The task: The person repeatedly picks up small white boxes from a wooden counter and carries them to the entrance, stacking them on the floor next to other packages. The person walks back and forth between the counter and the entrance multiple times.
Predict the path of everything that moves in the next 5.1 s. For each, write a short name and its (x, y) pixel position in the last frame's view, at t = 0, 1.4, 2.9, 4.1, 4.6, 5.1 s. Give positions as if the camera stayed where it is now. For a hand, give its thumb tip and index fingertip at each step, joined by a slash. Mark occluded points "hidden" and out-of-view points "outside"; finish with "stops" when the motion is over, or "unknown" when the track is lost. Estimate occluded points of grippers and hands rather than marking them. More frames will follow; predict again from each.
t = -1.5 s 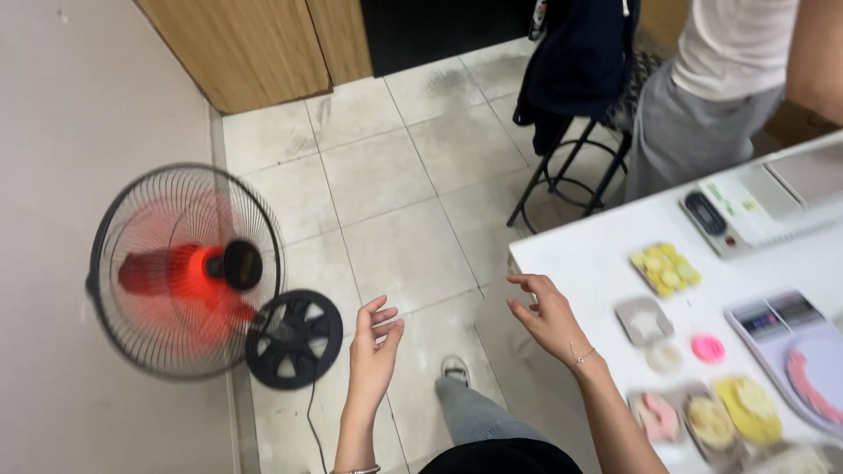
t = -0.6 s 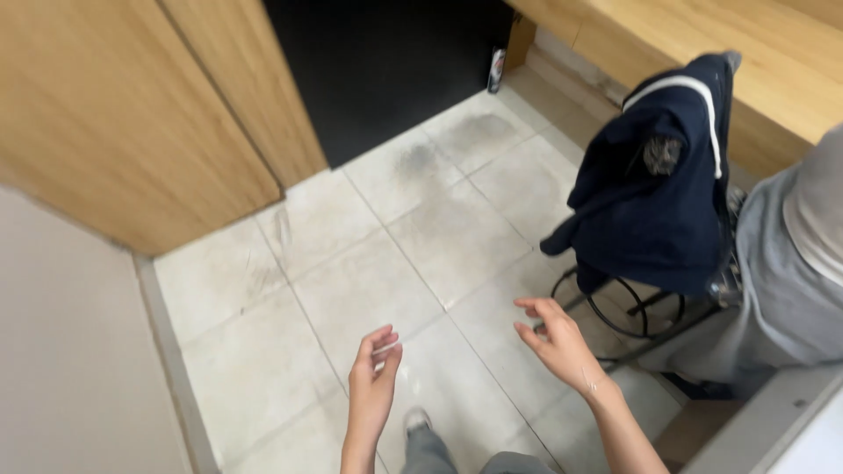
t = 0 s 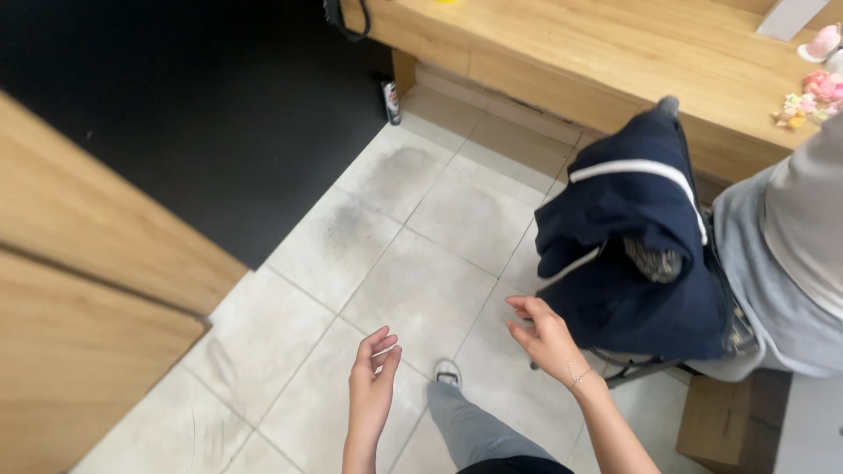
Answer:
small white box: (792, 17) (792, 17) (767, 45) outside (566, 12) (466, 27)
left hand: (395, 348)/(387, 329) (539, 55)/(545, 54) (613, 78)/(614, 74) outside outside (457, 2)/(434, 6)
right hand: (510, 324)/(509, 301) (587, 90)/(601, 88) (747, 42)/(801, 42) outside outside (461, 13)/(450, 12)

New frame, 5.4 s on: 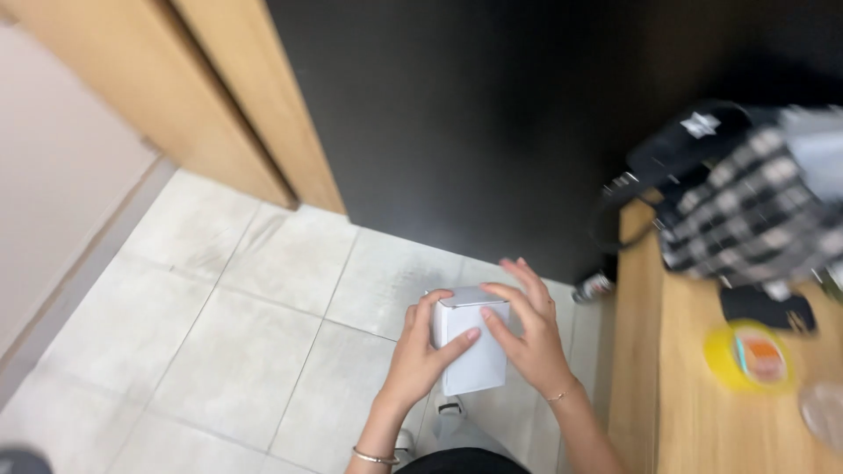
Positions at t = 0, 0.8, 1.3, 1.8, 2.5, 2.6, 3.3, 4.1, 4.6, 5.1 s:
small white box: (472, 341) outside outside outside hidden hidden hidden hidden hidden hidden
left hand: (475, 330)/(449, 290) (179, 333)/(130, 322) outside outside outside outside unknown
right hand: (487, 308)/(490, 287) (160, 332)/(148, 328) outside outside outside outside unknown

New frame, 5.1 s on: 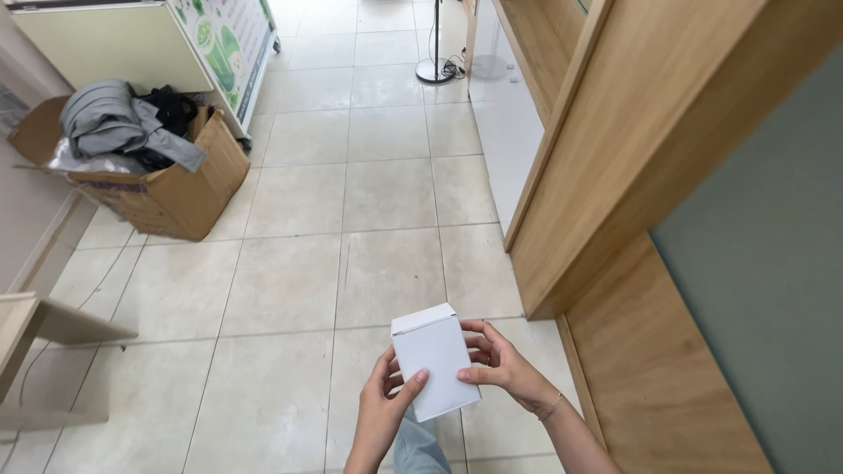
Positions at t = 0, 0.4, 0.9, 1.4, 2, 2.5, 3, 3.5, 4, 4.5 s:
small white box: (435, 362) (400, 200) (399, 98) (387, 45) outside outside outside outside outside outside
left hand: (423, 371)/(401, 345) (388, 200)/(375, 192) (390, 91)/(379, 94) (380, 44)/(372, 52) outside outside outside outside outside outside
right hand: (459, 374)/(454, 327) (412, 195)/(418, 179) (410, 87)/(413, 83) (395, 27)/(397, 29) outside outside outside outside outside outside

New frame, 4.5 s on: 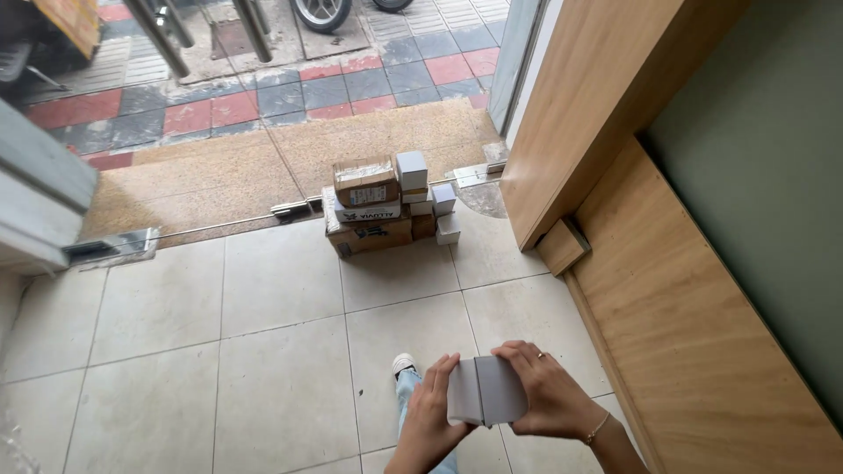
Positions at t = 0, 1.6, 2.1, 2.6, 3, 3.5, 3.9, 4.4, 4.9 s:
small white box: (486, 390) (447, 216) (447, 225) (442, 198) (442, 198) hidden hidden hidden hidden
right hand: (515, 422)/(496, 357) (460, 227)/(449, 205) (457, 231)/(446, 213) (445, 190)/(440, 178) (399, 176)/(394, 170) (290, 336)/(281, 337) outside outside outside

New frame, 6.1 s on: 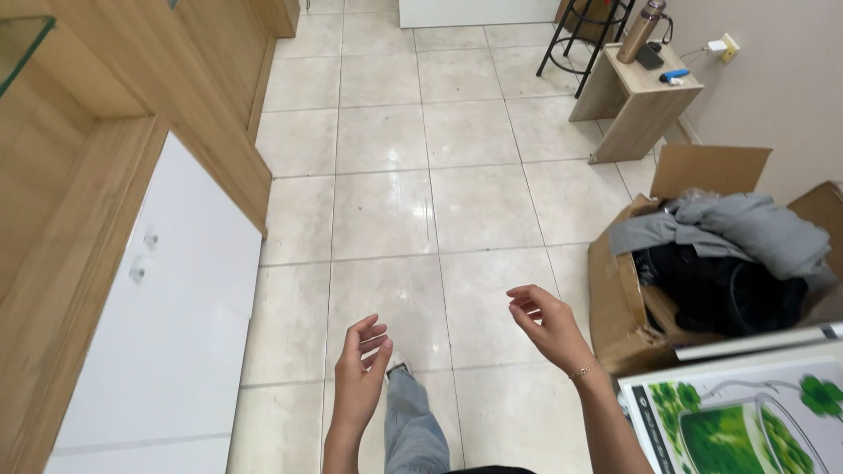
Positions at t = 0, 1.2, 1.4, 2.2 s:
left hand: (388, 340)/(377, 317) (341, 12)/(336, 10) outside outside
right hand: (513, 306)/(509, 296) outside outside outside

